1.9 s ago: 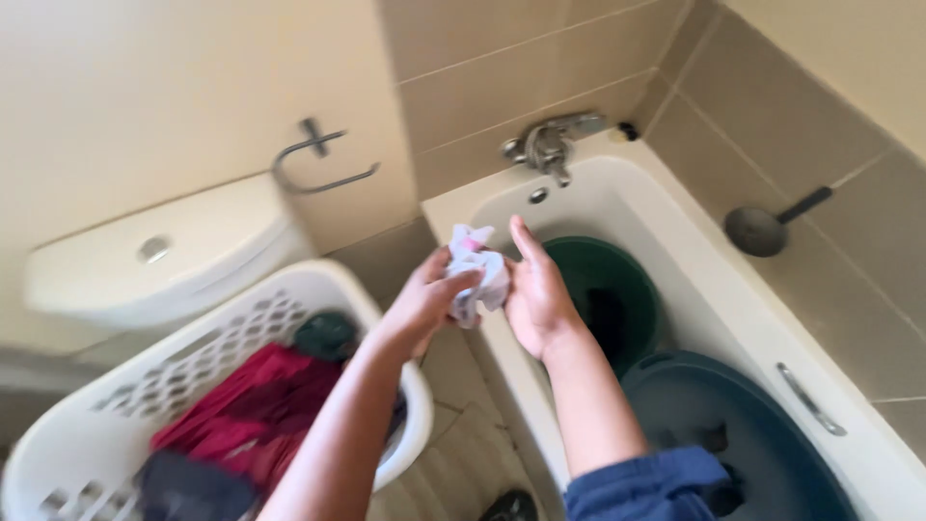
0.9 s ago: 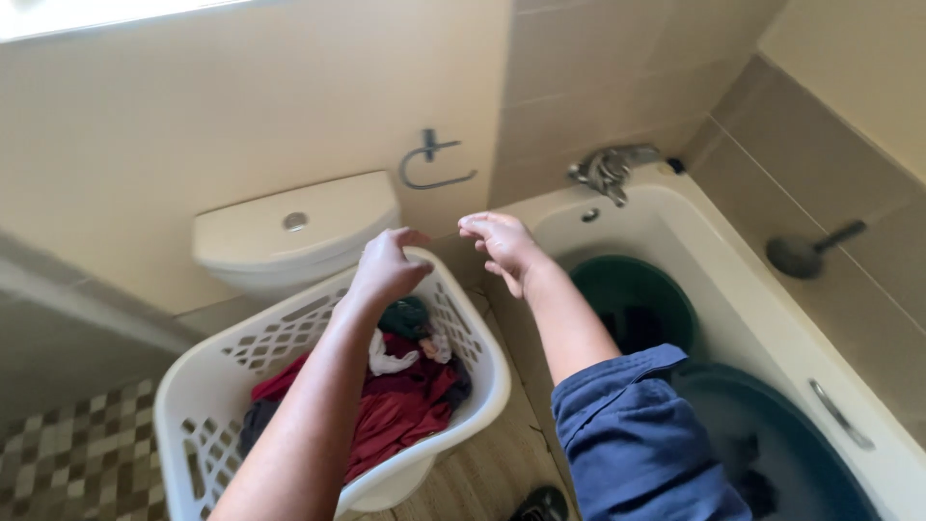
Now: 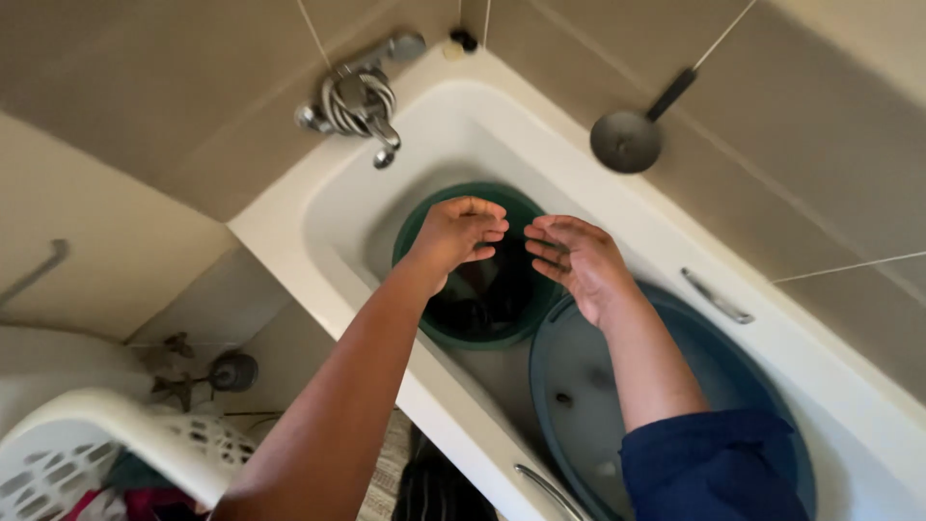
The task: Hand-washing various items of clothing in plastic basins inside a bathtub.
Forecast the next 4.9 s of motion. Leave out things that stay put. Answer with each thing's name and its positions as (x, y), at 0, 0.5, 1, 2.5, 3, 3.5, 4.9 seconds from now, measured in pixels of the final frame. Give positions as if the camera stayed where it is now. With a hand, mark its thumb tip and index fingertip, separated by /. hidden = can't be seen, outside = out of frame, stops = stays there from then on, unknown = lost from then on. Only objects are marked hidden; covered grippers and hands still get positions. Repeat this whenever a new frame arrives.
black garment: (463, 314) (463, 314) (463, 314) (465, 241) (466, 252) (452, 256) (481, 269)
left hand: (492, 217)/(501, 214) (469, 231)/(471, 230) (455, 271)/(447, 250) (441, 226)/(434, 222) (466, 252)/(454, 223) (444, 263)/(437, 240) (457, 209)/(474, 202)
right hand: (555, 224)/(540, 221) (501, 234)/(494, 235) (497, 246)/(495, 249) (491, 224)/(500, 218) (473, 247)/(473, 245) (471, 258)/(471, 256) (458, 216)/(448, 216)

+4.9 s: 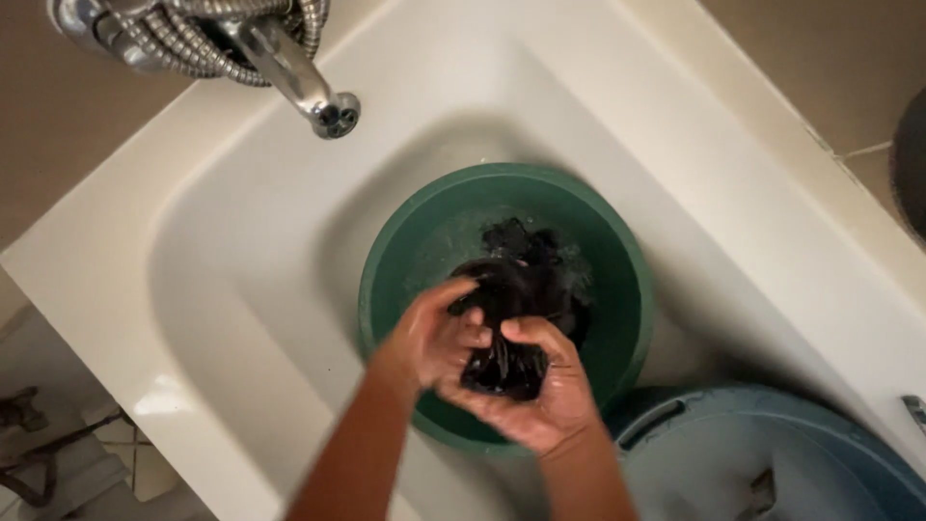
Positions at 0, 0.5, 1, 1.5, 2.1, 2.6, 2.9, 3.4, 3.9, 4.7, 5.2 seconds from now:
black garment: (502, 330) (500, 334) (496, 335) (490, 351) (547, 351) (539, 366) (553, 393) (584, 455) hidden hidden hidden
left hand: (492, 296)/(529, 276) (476, 352)/(535, 268) (499, 273)/(495, 244) (458, 342)/(513, 280) (598, 274)/(589, 306) (538, 264)/(541, 320) (529, 278)/(520, 323) (549, 323)/(497, 319) unknown
right hand: (501, 338)/(473, 328) (489, 345)/(472, 344) (462, 340)/(485, 305) (546, 332)/(453, 331) (481, 375)/(490, 373) (487, 368)/(506, 349) (478, 381)/(499, 363) (495, 463)/(570, 407) unknown

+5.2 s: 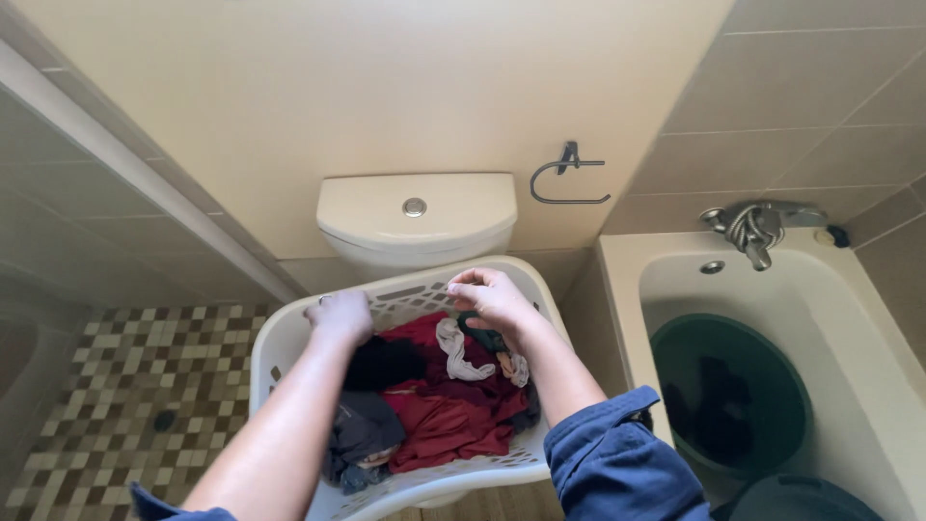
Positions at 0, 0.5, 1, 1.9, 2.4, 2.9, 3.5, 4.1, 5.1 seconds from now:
navy blue garment: (722, 405) (722, 405) (722, 405) (722, 405) (714, 380) (713, 382) (749, 365) (742, 364) (750, 382)
left hand: (360, 319)/(359, 307) (610, 255)/(614, 252) (853, 366)/(858, 374) (684, 369)/(672, 360) (716, 373)/(701, 373) (712, 372)/(699, 370) (752, 368)/(756, 364) (753, 382)/(745, 387) (754, 391)/(736, 357)
right hand: (452, 290)/(452, 291) (630, 258)/(626, 256) (913, 405)/(901, 397) (739, 403)/(732, 400) (725, 404)/(715, 403) (730, 389)/(705, 382) (779, 380)/(756, 364) (730, 373)/(728, 377) (771, 374)/(751, 377)

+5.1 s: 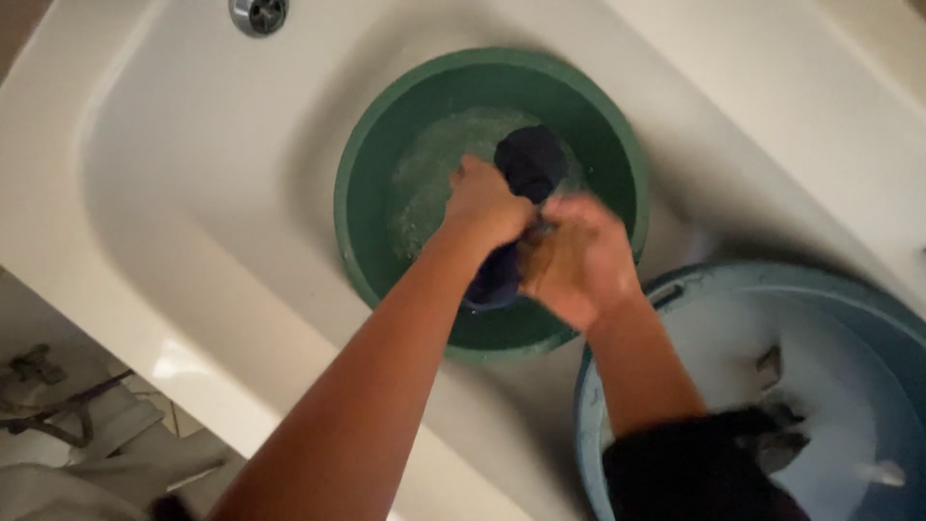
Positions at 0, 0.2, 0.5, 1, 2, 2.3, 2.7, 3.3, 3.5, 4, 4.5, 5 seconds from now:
navy blue garment: (514, 217) (529, 187) (521, 252) (493, 317) (495, 279) (475, 297) (496, 261) (505, 285) (518, 312) (493, 321) (483, 292) (464, 291)
left hand: (535, 217)/(471, 163) (570, 270)/(537, 186) (396, 204)/(428, 202) (515, 213)/(503, 161) (364, 137)/(464, 68) (491, 134)/(498, 139) (509, 170)/(490, 148) (384, 187)/(500, 177) (408, 195)/(488, 190) (544, 212)/(515, 230) (464, 190)/(472, 241) (405, 234)/(422, 268)
right hand: (522, 198)/(509, 204) (535, 157)/(497, 176) (544, 169)/(536, 183) (498, 226)/(472, 228) (539, 164)/(472, 215) (459, 229)/(445, 248) (458, 242)/(467, 255) (531, 214)/(459, 263) (559, 240)/(518, 276) (452, 286)/(479, 311) (451, 295)/(459, 299) (448, 320)/(469, 287)

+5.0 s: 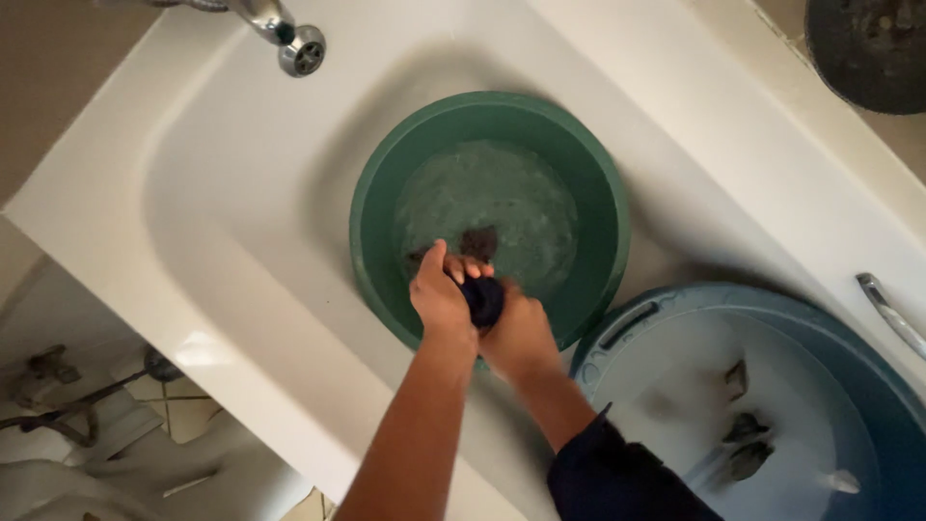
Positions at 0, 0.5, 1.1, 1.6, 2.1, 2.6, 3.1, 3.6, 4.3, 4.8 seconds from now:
navy blue garment: (482, 300) (498, 292) (494, 366) outside outside outside stops
maroon sock: (475, 243) (475, 243) (475, 243) (475, 243) (475, 243) (475, 243) (475, 243) (466, 239) (455, 234) (513, 267)
left hand: (437, 241)/(451, 273) (458, 265)/(432, 254) outside/(341, 406) unknown
right hand: (470, 324)/(491, 295) (472, 349)/(534, 285) outside/(724, 499) unknown

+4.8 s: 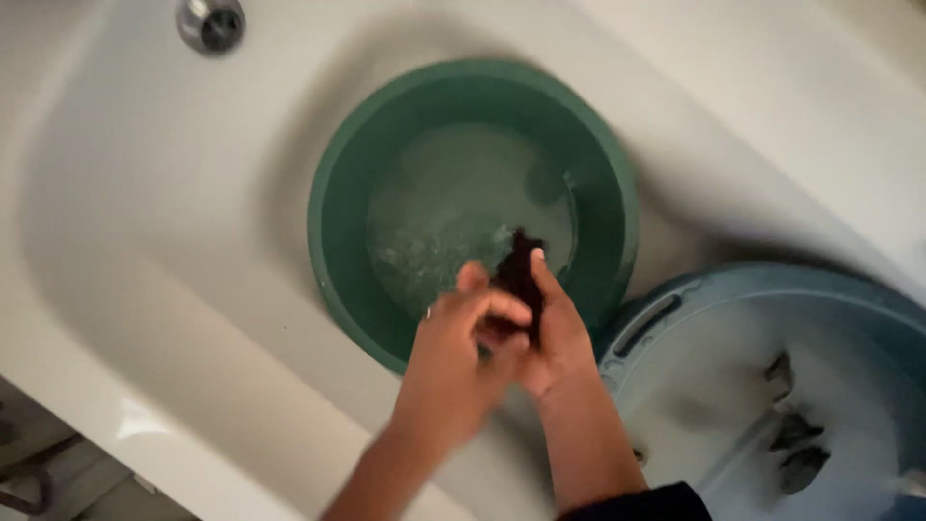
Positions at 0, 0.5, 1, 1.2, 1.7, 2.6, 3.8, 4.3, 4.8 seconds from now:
maroon sock: (519, 282) (505, 285) (486, 267) (465, 288) (482, 315) (516, 370) hidden hidden hidden
left hand: (516, 341)/(517, 316) (524, 208)/(491, 199) (479, 187)/(535, 172) (557, 196)/(601, 221) (478, 166)/(484, 239) (454, 201)/(438, 236) unknown
right hand: (542, 257)/(491, 269) (526, 243)/(482, 258) (538, 270)/(517, 264) (447, 303)/(439, 346) (443, 313)/(446, 319) (455, 432)/(488, 396) unknown

